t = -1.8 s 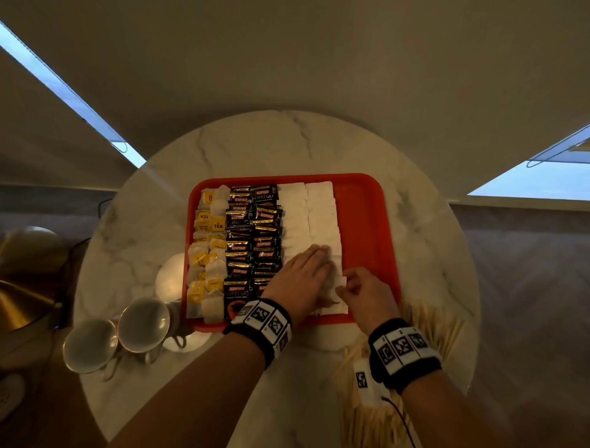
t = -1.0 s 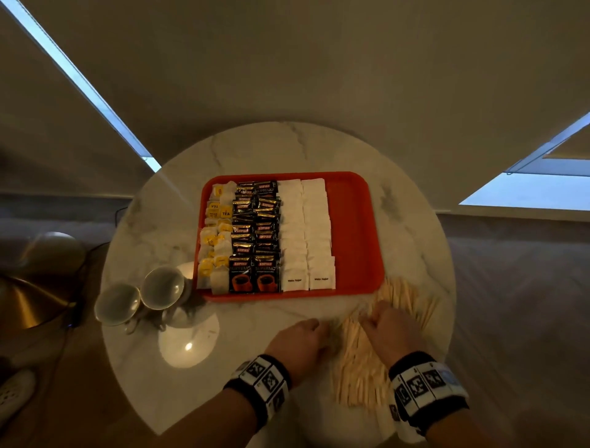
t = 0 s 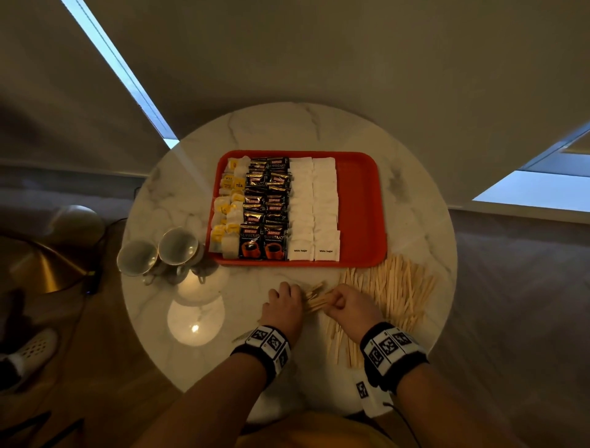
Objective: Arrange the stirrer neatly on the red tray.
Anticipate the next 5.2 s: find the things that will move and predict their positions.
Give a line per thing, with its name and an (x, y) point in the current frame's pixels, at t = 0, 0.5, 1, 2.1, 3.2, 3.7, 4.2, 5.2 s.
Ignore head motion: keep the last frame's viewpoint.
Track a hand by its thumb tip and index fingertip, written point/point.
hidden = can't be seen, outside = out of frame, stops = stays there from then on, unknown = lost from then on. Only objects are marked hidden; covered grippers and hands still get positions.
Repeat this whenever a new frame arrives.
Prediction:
bundle of wooden stirrers: (313, 301) (294, 287) (301, 277) (312, 256) (284, 215) (288, 211) (279, 204) (294, 250)
left hand: (294, 304)/(293, 291) (279, 292)/(279, 282) (291, 294)/(292, 282) (320, 264)/(314, 250) (298, 206)/(297, 217) (309, 202)/(305, 222) (298, 193)/(300, 213) (315, 258)/(308, 247)
right hand: (324, 306)/(329, 305) (313, 290)/(314, 269) (323, 268)/(315, 259) (307, 229)/(317, 239) (297, 268)/(290, 274) (288, 273)/(291, 271) (293, 271)/(292, 267) (288, 222)/(301, 237)

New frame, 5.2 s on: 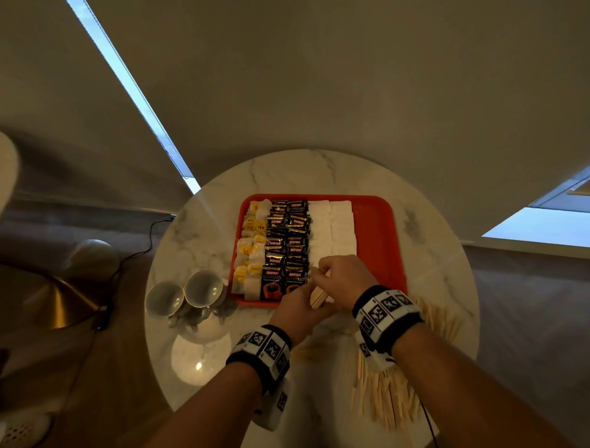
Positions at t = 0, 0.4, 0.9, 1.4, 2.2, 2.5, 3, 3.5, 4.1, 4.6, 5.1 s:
bundle of wooden stirrers: (319, 295) (326, 285) (342, 286) (364, 245) (380, 248) (378, 247) (378, 254) stops
bundle of wooden stirrers: hidden hidden hidden hidden hidden hidden (373, 361) (373, 361) (327, 339) (323, 339) (327, 330)
left hand: (340, 303)/(332, 291) (291, 258)/(314, 276) (332, 271)/(349, 284) (365, 245)/(366, 255) (374, 256)/(373, 262) (375, 260)/(374, 256) (356, 297)/(353, 295) (346, 352)/(336, 323) (319, 363)/(311, 326) (319, 345)/(309, 324) (328, 341)/(319, 328)
right hand: (313, 267)/(325, 282) (344, 253)/(353, 275) (348, 253)/(361, 267) (369, 238)/(367, 252) (375, 249)/(383, 252) (373, 250)/(381, 252) (375, 304)/(385, 308) (362, 347)/(377, 335) (327, 343)/(340, 354) (341, 339)/(324, 314) (342, 323)/(332, 316)

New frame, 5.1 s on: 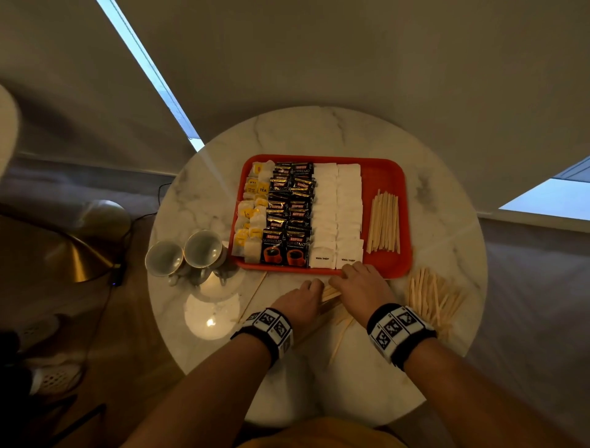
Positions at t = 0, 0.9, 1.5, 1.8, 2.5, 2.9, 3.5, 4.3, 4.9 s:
bundle of wooden stirrers: (326, 296) (320, 274) (309, 254) (310, 251) (293, 225) (294, 218) (319, 215) (306, 244) (322, 263)
left hand: (326, 307)/(319, 293) (314, 290)/(315, 278) (320, 258)/(323, 262) (324, 254)/(328, 259) (307, 218)/(306, 226) (310, 216)/(311, 225) (330, 221)/(330, 229) (309, 261)/(305, 262) (332, 277)/(324, 262)
right hand: (342, 290)/(332, 283) (334, 268)/(332, 244) (320, 243)/(325, 241) (317, 245)/(328, 241) (291, 314)/(302, 316) (291, 304)/(304, 322) (297, 293)/(301, 296) (343, 201)/(346, 193) (325, 240)/(332, 255)

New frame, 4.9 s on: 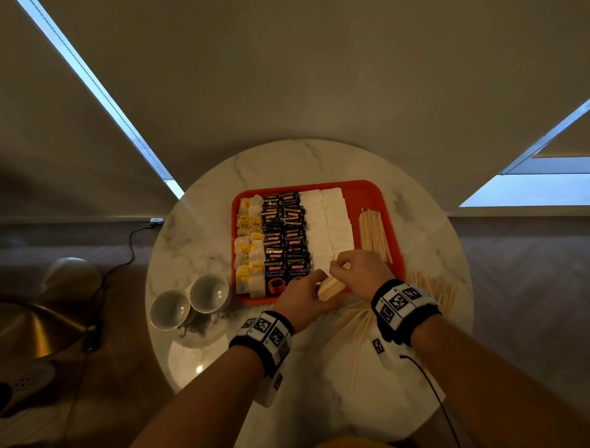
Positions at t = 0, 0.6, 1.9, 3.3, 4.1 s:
bundle of wooden stirrers: (332, 285) (327, 278) (381, 232) (369, 234) (369, 234)
small bundle of wooden stirrers: (355, 323) (355, 323) (355, 323) (355, 323) (335, 328)
left hand: (344, 296)/(332, 283) (278, 244)/(313, 270) (396, 250)/(377, 237) (324, 286)/(323, 289) (331, 334)/(323, 314)
right hand: (331, 263)/(339, 276) (348, 250)/(352, 267) (376, 238)/(377, 251) (372, 271)/(381, 275) (347, 331)/(352, 313)

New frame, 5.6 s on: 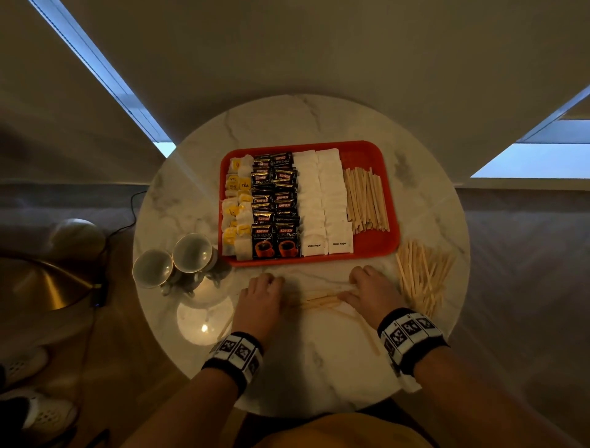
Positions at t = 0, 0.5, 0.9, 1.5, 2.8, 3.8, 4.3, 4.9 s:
small bundle of wooden stirrers: (318, 301) (308, 302) (322, 301) (325, 303) (335, 268) (287, 202) (291, 205) (306, 213)
left hand: (283, 301)/(279, 281) (265, 285)/(269, 267) (318, 319)/(319, 289) (313, 300)/(316, 288) (329, 274)/(323, 274) (296, 191)/(304, 198) (300, 199)/(307, 198) (316, 210)/(324, 221)
right hand: (337, 293)/(349, 280) (357, 314)/(342, 300) (333, 305)/(324, 283) (328, 301)/(323, 290) (330, 276)/(334, 251) (314, 316)/(321, 319) (312, 320)/(320, 316) (317, 279)/(326, 296)

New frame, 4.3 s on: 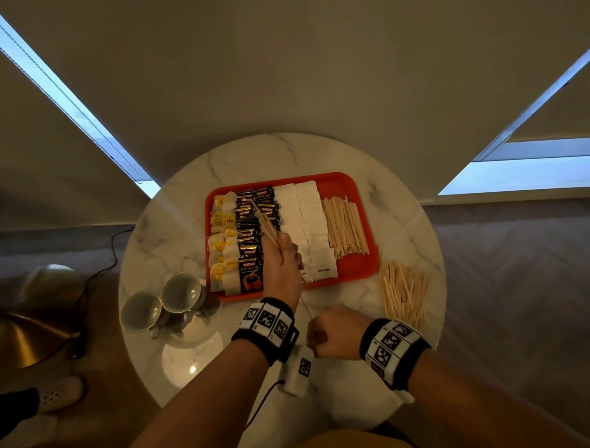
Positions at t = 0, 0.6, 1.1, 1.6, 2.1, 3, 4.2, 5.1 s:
small bundle of wooden stirrers: (275, 240) (290, 245) (283, 248) (326, 252) (348, 217) (355, 216) (348, 220) (348, 220)
loose bunch of wooden stirrers: (405, 295) (405, 295) (405, 295) (405, 295) (405, 295) (405, 295) (349, 302) (330, 283)
left hand: (283, 233)/(290, 232) (299, 242)/(307, 251) (294, 253)/(299, 258) (322, 251)/(337, 263) (344, 224)/(355, 229) (362, 231)/(360, 233) (345, 321)/(328, 306) (332, 296)/(327, 281)
right hand: (304, 349)/(311, 343) (305, 308)/(315, 323) (316, 303)/(321, 311) (322, 230)/(324, 226) (351, 226)/(349, 226) (365, 228)/(373, 228) (344, 324)/(348, 323) (329, 242)/(325, 249)

